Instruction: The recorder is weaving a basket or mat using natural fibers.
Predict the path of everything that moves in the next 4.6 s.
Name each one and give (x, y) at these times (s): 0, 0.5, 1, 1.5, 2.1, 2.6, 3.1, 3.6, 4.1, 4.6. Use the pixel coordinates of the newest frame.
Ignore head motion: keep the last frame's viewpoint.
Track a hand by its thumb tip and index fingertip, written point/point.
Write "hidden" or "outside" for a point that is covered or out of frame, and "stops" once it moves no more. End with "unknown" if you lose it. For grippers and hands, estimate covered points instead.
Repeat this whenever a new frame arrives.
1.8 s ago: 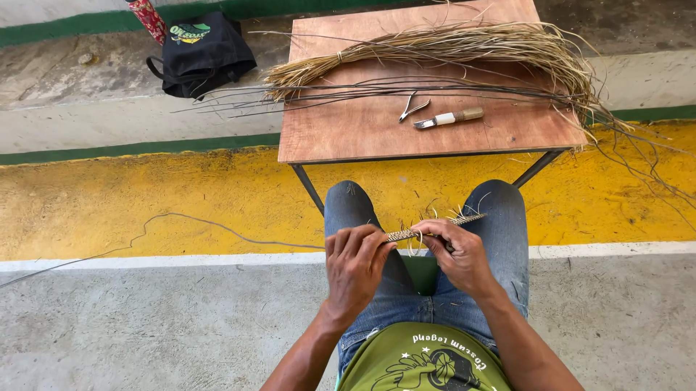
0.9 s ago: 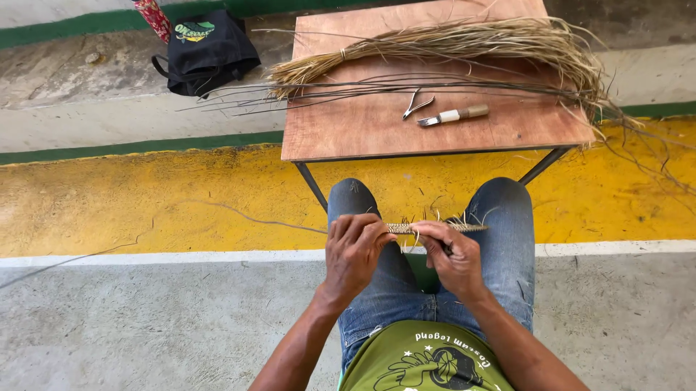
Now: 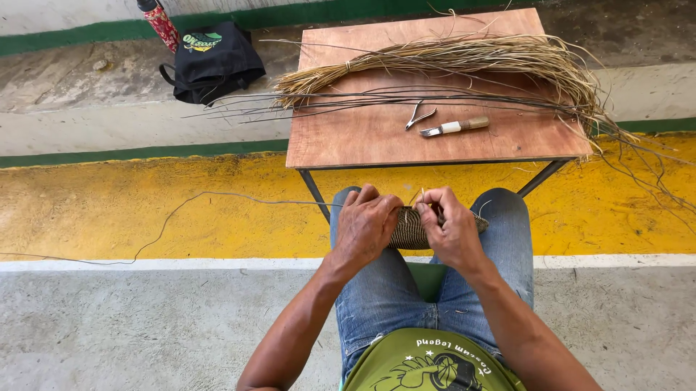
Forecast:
short pale fiber strand: (418, 199) (412, 181) (411, 187) (409, 216) (418, 196) (429, 201) (419, 205) stops
left hand: (398, 213)/(400, 207) (399, 209)/(413, 197) (400, 206)/(410, 195) (396, 206)/(410, 193) (394, 209)/(399, 202) (397, 210)/(397, 204) (397, 211)/(398, 205) (398, 210)/(397, 199) (397, 212)/(396, 204) (399, 213)/(399, 208)
right hand: (421, 206)/(425, 202) (412, 185)/(413, 185) (408, 210)/(414, 201) (412, 219)/(409, 214) (422, 191)/(422, 175) (415, 192)/(417, 188) (425, 202)/(427, 197) (414, 191)/(408, 183) (415, 198)/(413, 192) (413, 199)/(409, 196)

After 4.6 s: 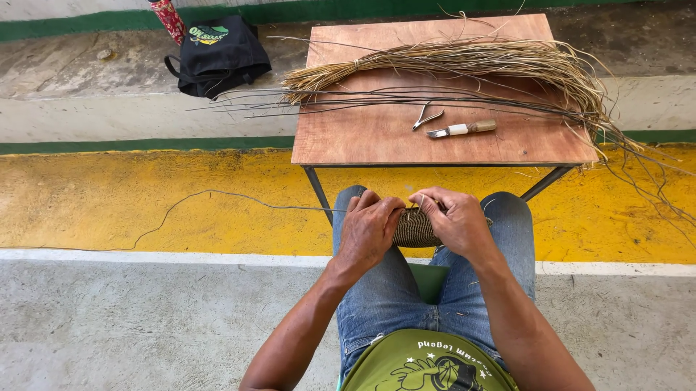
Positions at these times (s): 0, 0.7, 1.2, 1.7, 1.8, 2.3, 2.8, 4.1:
striped woven fiber piece: (414, 228) (414, 228) (425, 224) (426, 227) (424, 228) (426, 228) (426, 228) (432, 232)
short pale fiber strand: (420, 202) (414, 198) (411, 225) (437, 204) (435, 205) (437, 207) (437, 208) (452, 230)
left hand: (403, 213)/(402, 208) (400, 210)/(406, 202) (407, 209)/(400, 210) (418, 210)/(416, 205) (416, 210)/(418, 200) (414, 216)/(417, 206) (416, 216)/(419, 207) (425, 232)/(420, 219)
right hand: (417, 199)/(413, 196) (407, 217)/(410, 208) (413, 256)/(411, 246) (440, 199)/(443, 186) (434, 198)/(436, 188) (430, 201)/(432, 193) (431, 203)/(426, 201) (451, 232)/(447, 223)

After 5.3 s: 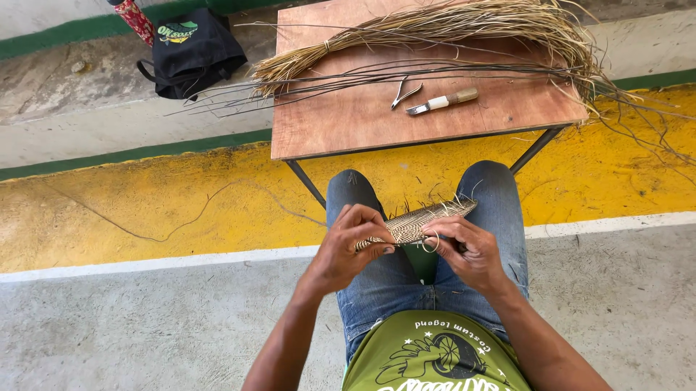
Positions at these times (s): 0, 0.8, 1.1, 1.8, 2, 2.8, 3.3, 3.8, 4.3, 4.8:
striped woven fiber piece: (413, 225) (417, 225) (417, 225) (409, 212) (407, 207) (410, 218) (409, 212) (405, 206) (411, 206) (411, 205)
blue-handled awl: (458, 247) (456, 254) (457, 255) (454, 205) (451, 197) (457, 224) (451, 207) hidden hidden hidden
short pale fiber strand: (431, 243) (426, 249) (427, 252) (424, 192) (424, 184) (430, 214) (427, 195) (428, 173) (436, 187) (433, 192)
left hand: (392, 253)/(391, 244) (386, 250)/(410, 242) (378, 247)/(413, 247) (396, 194)/(397, 184) (398, 189)/(389, 177) (388, 222)/(407, 211) (398, 203)/(399, 194) (405, 185)/(406, 179) (411, 187)/(408, 182) (414, 187)/(414, 180)
right hand: (428, 244)/(428, 233) (427, 245)/(426, 236) (427, 248)/(427, 240) (428, 198)/(424, 192) (424, 190)/(422, 182) (430, 217)/(426, 208) (423, 201)/(422, 194) (415, 191)/(420, 184) (435, 199)/(446, 179) (425, 205)/(432, 189)

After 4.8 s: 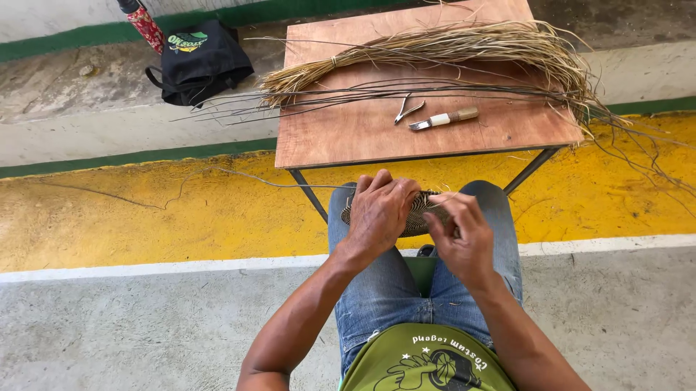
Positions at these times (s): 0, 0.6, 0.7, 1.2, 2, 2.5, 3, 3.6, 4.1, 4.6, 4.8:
short pale fiber strand: (435, 202) (438, 184) (438, 180) (444, 174) (428, 191) (426, 193) (424, 195) (424, 193) (416, 198) (435, 177) (430, 179)
left hand: (416, 196)/(417, 189) (414, 195)/(414, 189) (412, 196)/(414, 191) (411, 200)/(412, 195) (405, 202)/(410, 190) (404, 206)/(407, 197) stops
right hand: (427, 215)/(435, 199) (427, 202)/(432, 196) (430, 197)/(435, 192) (445, 173)/(458, 155) (426, 188)/(426, 181) (423, 192)/(417, 195) (421, 196)/(416, 195) (415, 209)/(421, 204) (415, 207)/(419, 201) (430, 185)/(445, 166) (429, 183)/(429, 169)

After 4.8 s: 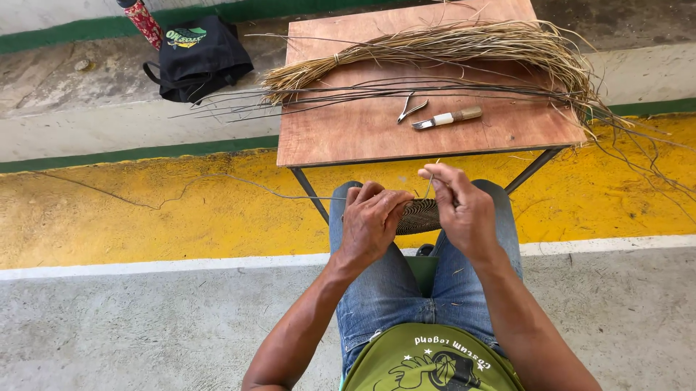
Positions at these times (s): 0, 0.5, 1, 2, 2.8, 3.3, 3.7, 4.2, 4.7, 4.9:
blue-handled awl: hidden hidden hidden hidden (442, 254) (426, 257) (431, 257) (428, 258) (433, 255) (428, 261)
short pale fiber strand: (432, 177) (429, 192) (421, 199) (421, 198) hidden hidden hidden hidden hidden hidden
left hand: (408, 206)/(410, 196) (405, 207)/(409, 195) (405, 212)/(408, 200) (412, 221)/(412, 207) (407, 217)/(402, 209) (411, 219)/(404, 215) (418, 224)/(410, 222) (412, 224)/(404, 217) stops
right hand: (431, 181)/(431, 167) (428, 190)/(427, 183) (427, 197)/(420, 197) (423, 205)/(418, 207) (436, 266)/(432, 239) (426, 239)/(418, 223) (435, 238)/(424, 227) (428, 240)/(418, 220) (435, 236)/(418, 224) (428, 244)/(416, 224)

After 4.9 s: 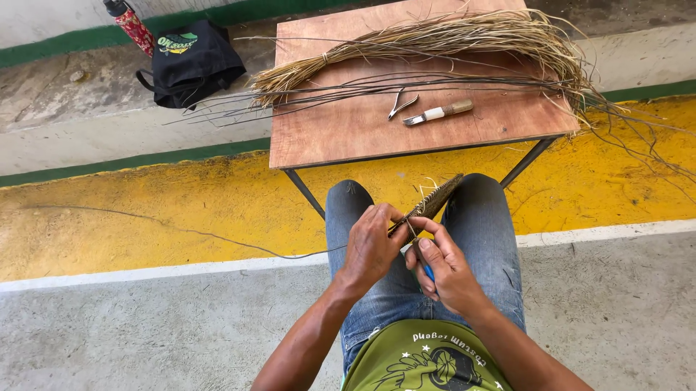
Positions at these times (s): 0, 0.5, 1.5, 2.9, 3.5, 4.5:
striped woven fiber piece: (415, 215) (416, 216) (404, 228) (400, 225) (405, 220) (408, 213)
blue-handled awl: (424, 258) (431, 256) (445, 244) (447, 235) (445, 220) (448, 195)
short pale fiber strand: hidden hidden (419, 237) (425, 219) (414, 208) (414, 187)
left hand: (406, 225)/(396, 219) (410, 228)/(399, 221) (399, 251)/(394, 244) (387, 222)/(400, 217) (397, 211)/(395, 207) (397, 201)/(398, 192)
right hand: (423, 242)/(411, 222) (431, 232)/(414, 224) (415, 238)/(413, 228) (417, 228)/(417, 218) (417, 205)/(422, 199) (421, 184)/(419, 174)

